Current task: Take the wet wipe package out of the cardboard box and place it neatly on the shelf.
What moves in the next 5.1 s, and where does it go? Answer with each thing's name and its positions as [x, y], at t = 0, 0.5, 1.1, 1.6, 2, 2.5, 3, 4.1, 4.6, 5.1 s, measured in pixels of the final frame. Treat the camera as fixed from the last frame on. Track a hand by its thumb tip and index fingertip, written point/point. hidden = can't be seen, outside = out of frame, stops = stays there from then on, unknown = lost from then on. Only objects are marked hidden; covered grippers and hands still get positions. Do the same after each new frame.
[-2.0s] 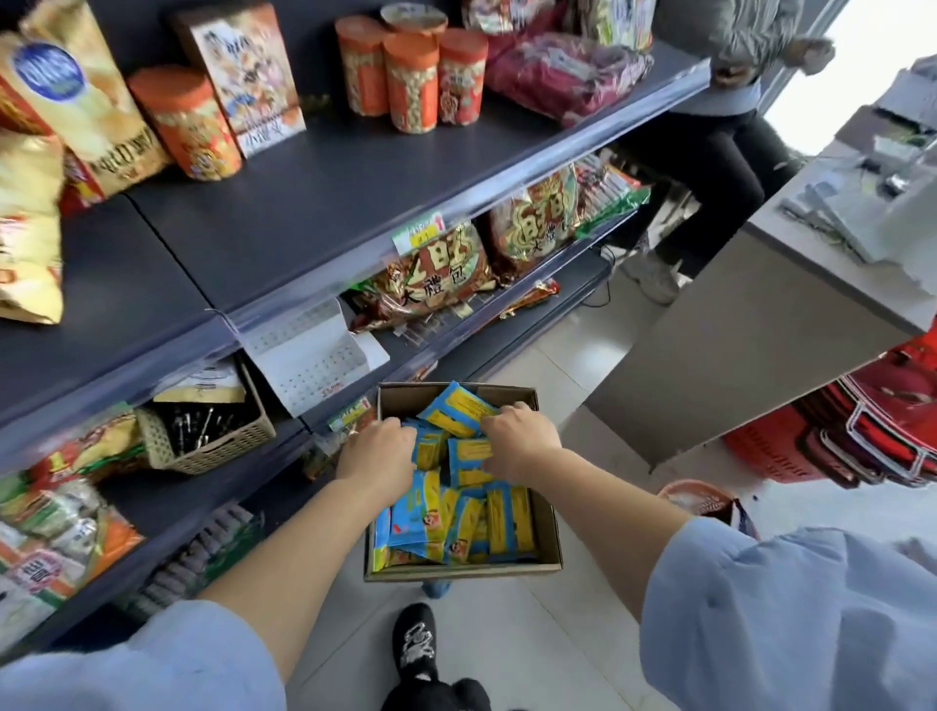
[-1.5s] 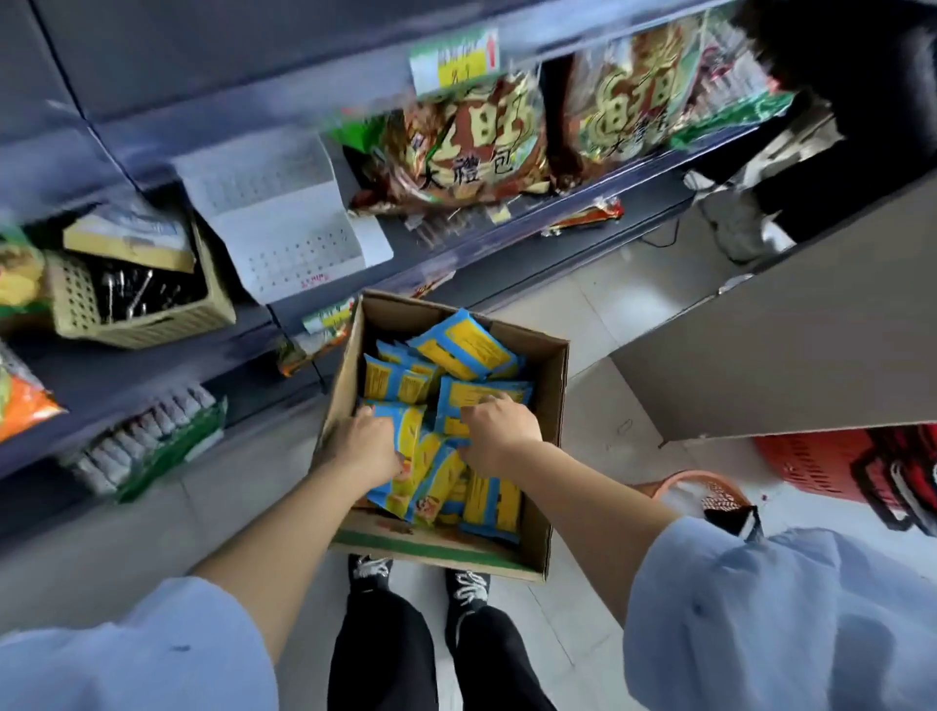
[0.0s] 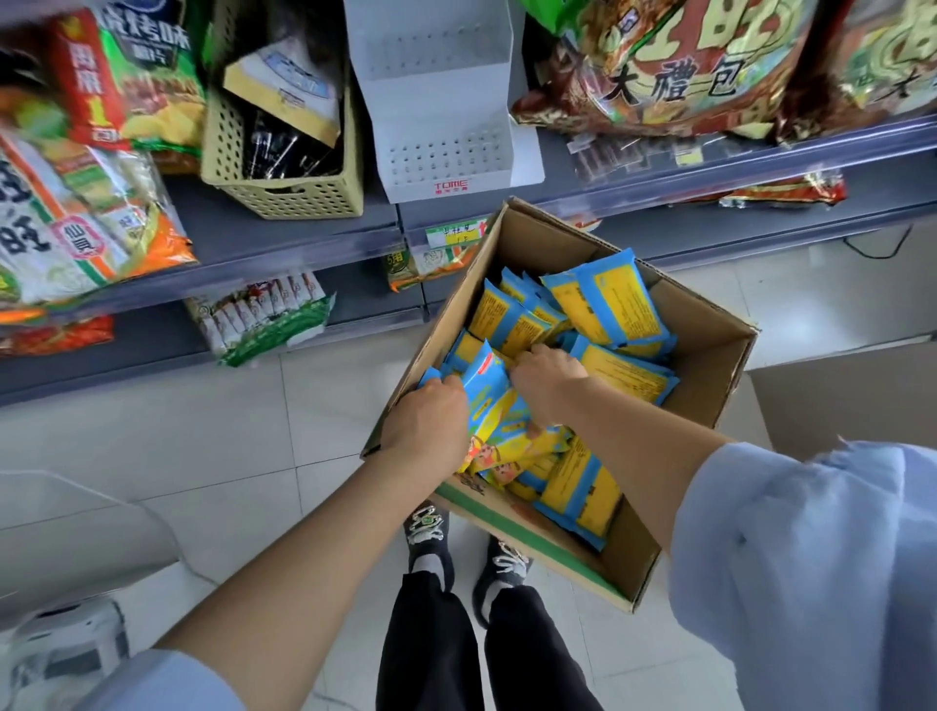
blue and yellow wet wipe pack: [477, 399] [487, 346] outside hidden hidden hidden hidden hidden hidden hidden
blue and yellow wet wipe pack: [523, 435] [569, 375] outside hidden hidden hidden hidden hidden hidden hidden
left hand: [446, 417]/[448, 396] [443, 361]/[435, 336] outside unknown
right hand: [524, 432]/[522, 384] [576, 347]/[577, 324] outside unknown

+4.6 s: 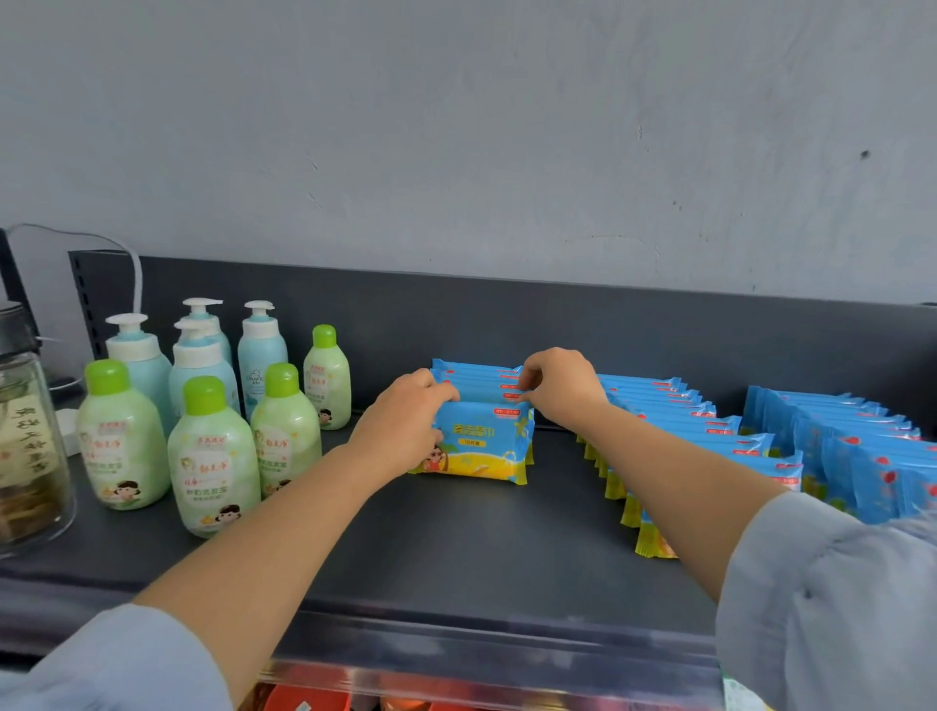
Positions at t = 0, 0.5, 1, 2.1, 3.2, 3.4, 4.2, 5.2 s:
left hand: [447, 428]/[458, 387] [440, 414]/[453, 382] [454, 430]/[457, 373] [863, 488]/[859, 426] outside outside outside outside
right hand: [525, 392]/[521, 389] [521, 390]/[517, 394] [504, 420]/[514, 380] outside outside outside outside outside

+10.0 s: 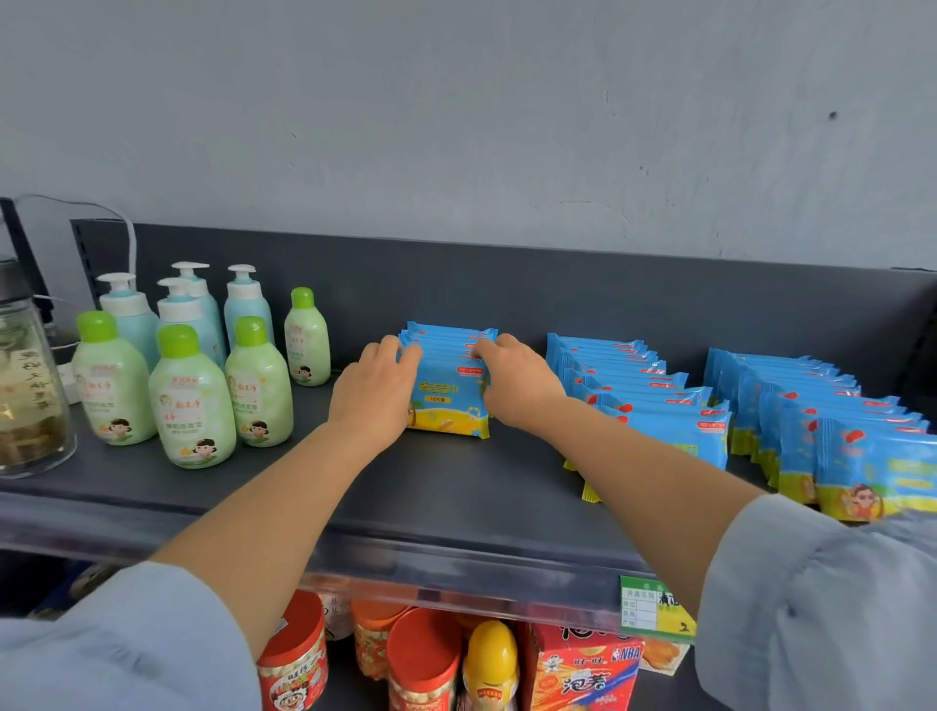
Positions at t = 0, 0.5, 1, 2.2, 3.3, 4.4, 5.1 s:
left hand: [403, 398]/[411, 347] [414, 410]/[415, 365] [484, 526]/[470, 464] outside outside outside outside
right hand: [489, 386]/[476, 352] [495, 405]/[484, 359] [600, 516]/[570, 458] outside outside outside outside

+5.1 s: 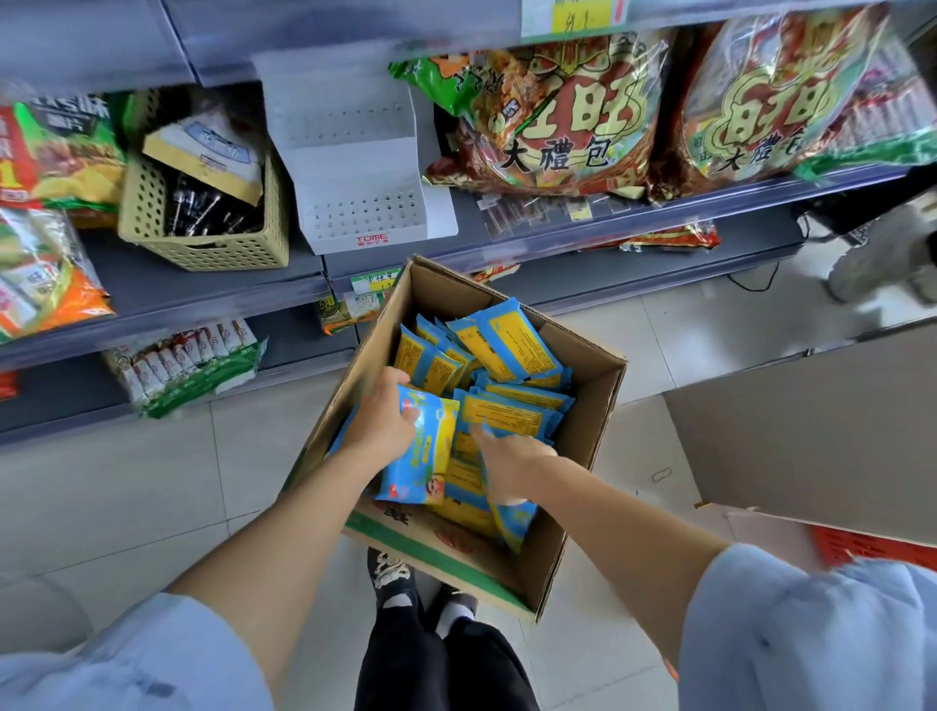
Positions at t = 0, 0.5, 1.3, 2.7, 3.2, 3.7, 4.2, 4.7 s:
blue and yellow wet wipe pack: [417, 447] [373, 412] outside hidden hidden hidden hidden hidden
blue and yellow wet wipe pack: [509, 507] [458, 398] hidden hidden hidden hidden hidden hidden
left hand: [405, 400]/[405, 381] [388, 398]/[362, 340] unknown
right hand: [507, 482]/[478, 423] [467, 362]/[459, 330] outside unknown

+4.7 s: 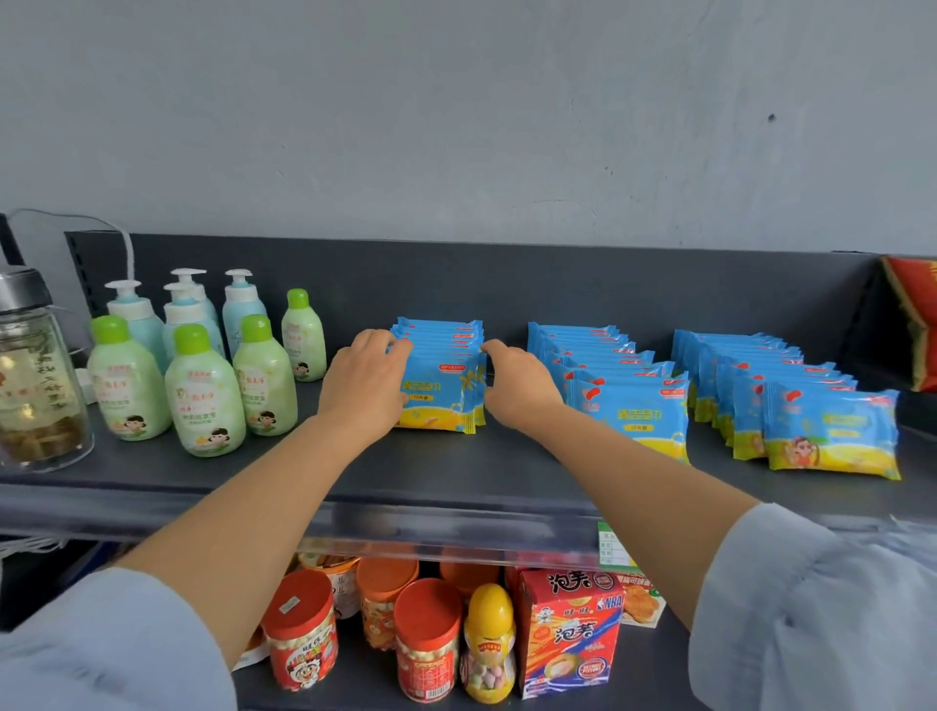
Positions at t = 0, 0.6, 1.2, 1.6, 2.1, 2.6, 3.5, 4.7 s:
blue and yellow wet wipe pack: [435, 393] [410, 388] [410, 388] hidden hidden hidden hidden hidden
left hand: [409, 390]/[405, 339] [553, 410]/[547, 358] outside outside outside outside outside outside
right hand: [493, 386]/[485, 346] [632, 424]/[626, 377] outside outside outside outside outside outside

